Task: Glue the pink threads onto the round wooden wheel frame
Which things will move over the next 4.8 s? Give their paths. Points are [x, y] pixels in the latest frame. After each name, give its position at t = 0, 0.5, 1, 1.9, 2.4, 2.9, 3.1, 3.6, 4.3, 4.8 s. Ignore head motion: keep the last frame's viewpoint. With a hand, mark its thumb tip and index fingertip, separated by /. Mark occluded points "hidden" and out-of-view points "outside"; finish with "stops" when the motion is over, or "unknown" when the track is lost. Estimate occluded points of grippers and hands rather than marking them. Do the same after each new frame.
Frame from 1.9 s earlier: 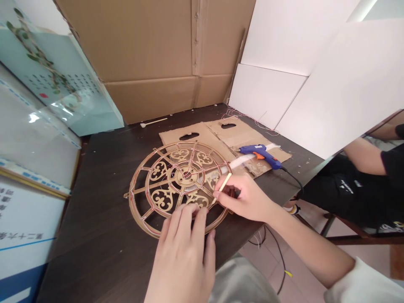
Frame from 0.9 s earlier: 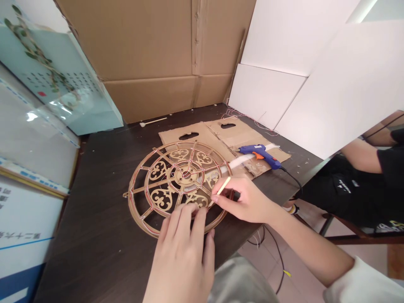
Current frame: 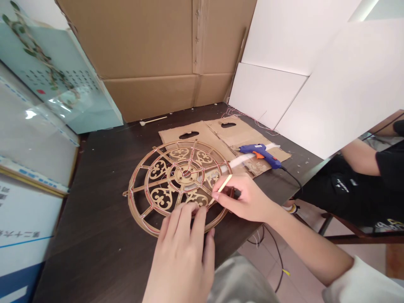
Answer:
right hand: [214, 196]/[216, 201] [215, 194]/[217, 200] [215, 195]/[229, 202] [213, 196]/[223, 202] [214, 193]/[225, 200] [214, 197]/[222, 203] stops

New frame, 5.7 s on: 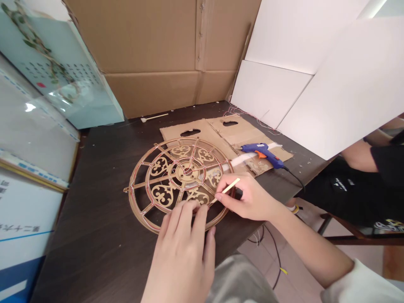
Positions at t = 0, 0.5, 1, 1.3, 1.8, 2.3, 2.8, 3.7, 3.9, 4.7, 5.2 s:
thin wooden stick: [225, 191] [225, 188] [228, 188] [225, 191] [225, 189] [237, 178] [234, 201] [234, 211] stops
left hand: [204, 227]/[208, 210] [204, 227]/[207, 210] [203, 227]/[207, 210] [204, 226]/[208, 210] [203, 227]/[207, 209] [204, 226]/[209, 211] [201, 229]/[206, 215] [193, 228]/[205, 225] [193, 230]/[203, 228] [196, 230]/[205, 229] [195, 229]/[206, 231]
right hand: [216, 196]/[220, 201] [218, 192]/[224, 198] [219, 192]/[226, 198] [216, 195]/[220, 200] [218, 192]/[224, 198] [228, 180]/[232, 189] [222, 203]/[223, 208] [220, 215]/[221, 219] stops

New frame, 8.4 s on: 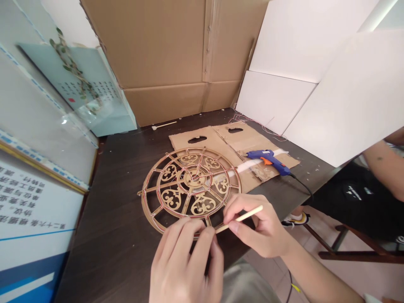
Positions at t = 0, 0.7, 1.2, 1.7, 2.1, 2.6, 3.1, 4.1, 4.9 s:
right hand: [228, 225]/[226, 229] [228, 224]/[227, 228] [228, 223]/[227, 227] [229, 225]/[227, 228] [230, 226]/[226, 228] [234, 228]/[227, 228] [229, 222]/[227, 225] [224, 221]/[224, 225] [219, 221]/[227, 228]

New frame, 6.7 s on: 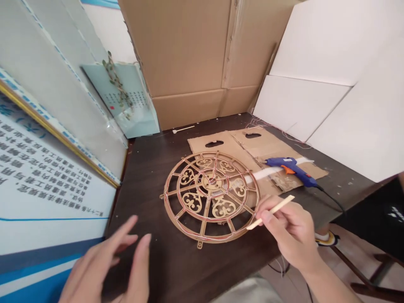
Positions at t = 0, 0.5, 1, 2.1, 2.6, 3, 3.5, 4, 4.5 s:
round wooden wheel frame: [211, 185] [211, 184] [195, 185] stops
thin wooden stick: [271, 211] [274, 213] [278, 206] [277, 219] [226, 211] [222, 213] [221, 213] [223, 215] [226, 212]
right hand: [260, 209]/[259, 222] [262, 213]/[263, 225] [266, 203]/[266, 216] [268, 217]/[261, 219] [221, 213]/[219, 218] [218, 215]/[215, 221] [218, 215]/[213, 222] [220, 217]/[214, 225] [220, 214]/[216, 218]

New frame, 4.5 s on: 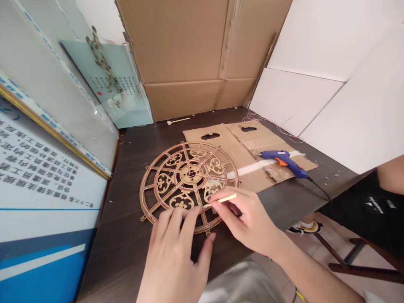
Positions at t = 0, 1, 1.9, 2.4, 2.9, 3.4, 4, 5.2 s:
thin wooden stick: [220, 201] [219, 204] [219, 205] [218, 205] [232, 201] [236, 201] [221, 207] [219, 207]
right hand: [214, 204]/[211, 208] [215, 207]/[210, 213] [214, 209]/[210, 214] [213, 209]/[208, 214] [226, 205]/[222, 210] [228, 201]/[225, 208] [216, 210]/[208, 213] [215, 210]/[207, 215]

